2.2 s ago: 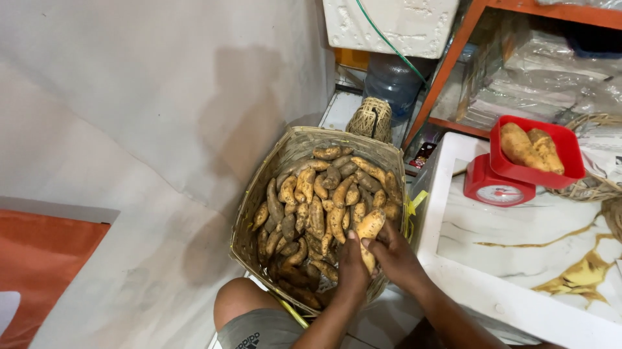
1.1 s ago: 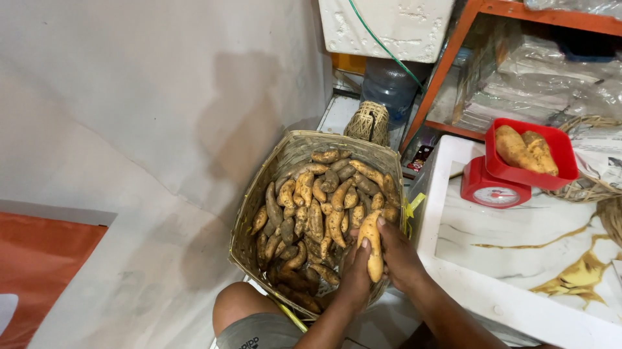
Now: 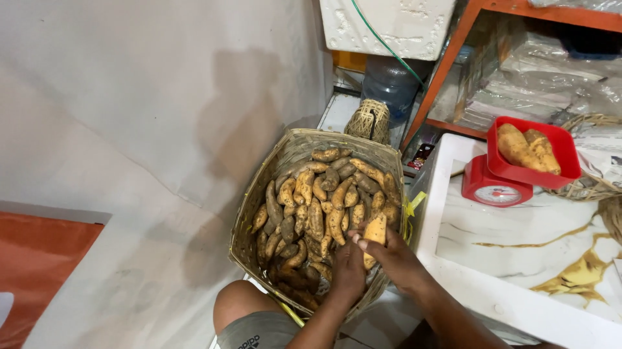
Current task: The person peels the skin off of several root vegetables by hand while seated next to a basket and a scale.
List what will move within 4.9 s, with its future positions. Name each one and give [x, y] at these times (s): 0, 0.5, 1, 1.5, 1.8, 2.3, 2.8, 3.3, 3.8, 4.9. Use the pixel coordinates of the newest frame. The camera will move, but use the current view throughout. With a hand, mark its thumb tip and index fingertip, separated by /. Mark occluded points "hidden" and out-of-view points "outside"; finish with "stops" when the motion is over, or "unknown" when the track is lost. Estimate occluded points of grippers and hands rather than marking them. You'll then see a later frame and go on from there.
yellow-orange sweet potato: [373, 238] [371, 233] [370, 237] [375, 250] [378, 250] [375, 248] [378, 249] [372, 249] [379, 252] [365, 251]
left hand: [356, 236]/[374, 232] [356, 240]/[370, 242] [353, 237]/[369, 231] [364, 239]/[383, 247] [375, 250]/[381, 240] [367, 246]/[371, 234] [366, 255]/[370, 239] [360, 237]/[375, 241] [372, 242]/[384, 244] [383, 251]/[376, 233]
right hand: [359, 239]/[360, 225] [362, 228]/[379, 215] [364, 231]/[364, 224] [373, 221]/[362, 226] [371, 216]/[360, 239] [363, 223]/[378, 217] [363, 235]/[377, 221] [370, 233]/[380, 217] [377, 231]/[371, 231] [359, 291]/[366, 257]

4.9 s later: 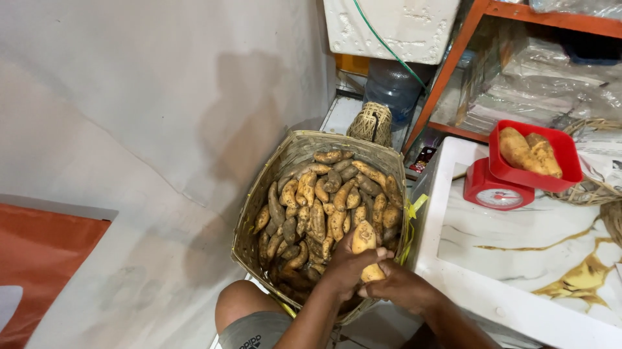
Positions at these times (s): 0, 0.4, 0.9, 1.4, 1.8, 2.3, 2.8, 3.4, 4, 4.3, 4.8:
yellow-orange sweet potato: [367, 252] [362, 245] [363, 253] [370, 254] [368, 253] [371, 252] [364, 252] [368, 252] [373, 258] [370, 274] [367, 250]
left hand: [385, 252]/[378, 234] [370, 232]/[341, 222] [372, 232]/[364, 232] [384, 258]/[384, 246] [387, 254]/[381, 243] [389, 250]/[378, 242] [372, 231]/[363, 228] [373, 234]/[368, 237] [392, 250]/[384, 248] [387, 257]/[377, 254] [383, 248]/[360, 216]
right hand: [361, 292]/[368, 258] [368, 276]/[370, 248] [354, 288]/[351, 274] [363, 294]/[365, 291] [359, 288]/[358, 252] [363, 285]/[368, 270] [363, 284]/[369, 260] [360, 274]/[372, 248] [368, 288]/[369, 274] [370, 318]/[364, 308] [370, 279]/[373, 260]

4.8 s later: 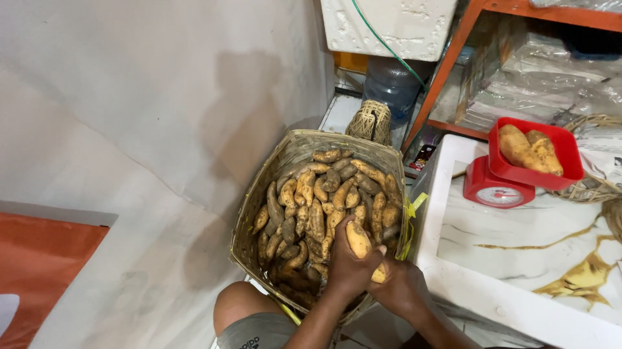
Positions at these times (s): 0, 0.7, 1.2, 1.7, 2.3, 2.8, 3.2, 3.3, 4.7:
yellow-orange sweet potato: [365, 251] [365, 254] [369, 248] [371, 250] [381, 253] [375, 244] [379, 245] [377, 241] [373, 250]
left hand: [381, 249]/[357, 216] [368, 235]/[367, 219] [371, 242]/[364, 223] [367, 228]/[374, 226] [386, 270]/[384, 224] [378, 242]/[369, 222] [372, 240]/[365, 220] [386, 257]/[362, 214] [381, 246]/[368, 222]
right hand: [369, 280]/[371, 261] [360, 290]/[360, 275] [361, 285]/[356, 270] [365, 291]/[362, 280] [387, 303]/[385, 299] [363, 283]/[363, 279] [369, 287]/[368, 280] [370, 284]/[366, 279] [361, 291]/[369, 296]

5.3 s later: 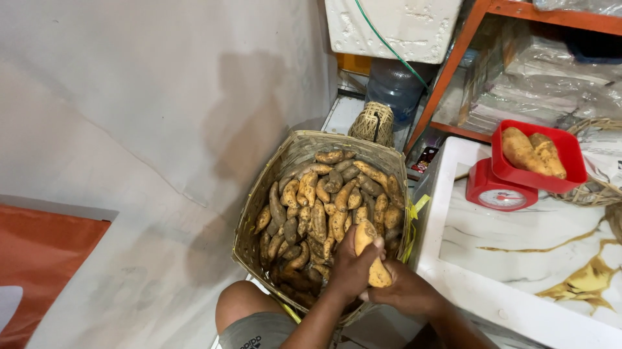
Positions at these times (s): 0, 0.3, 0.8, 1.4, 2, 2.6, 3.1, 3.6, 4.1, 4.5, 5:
left hand: [380, 239]/[377, 238] [383, 249]/[366, 227] [383, 238]/[368, 245] [373, 231]/[369, 232] [387, 249]/[375, 227] [370, 224]/[378, 232] [371, 225]/[375, 242] [362, 222]/[366, 242] [385, 248]/[364, 229] [373, 229]/[359, 222] [351, 215]/[373, 235]
right hand: [362, 294]/[368, 258] [368, 283]/[369, 263] [361, 286]/[369, 240] [361, 286]/[366, 284] [370, 274]/[369, 271] [370, 279]/[375, 273] [362, 285]/[363, 267] [366, 291]/[371, 283] [369, 284]/[374, 266] [362, 284]/[375, 244] [359, 287]/[364, 271]

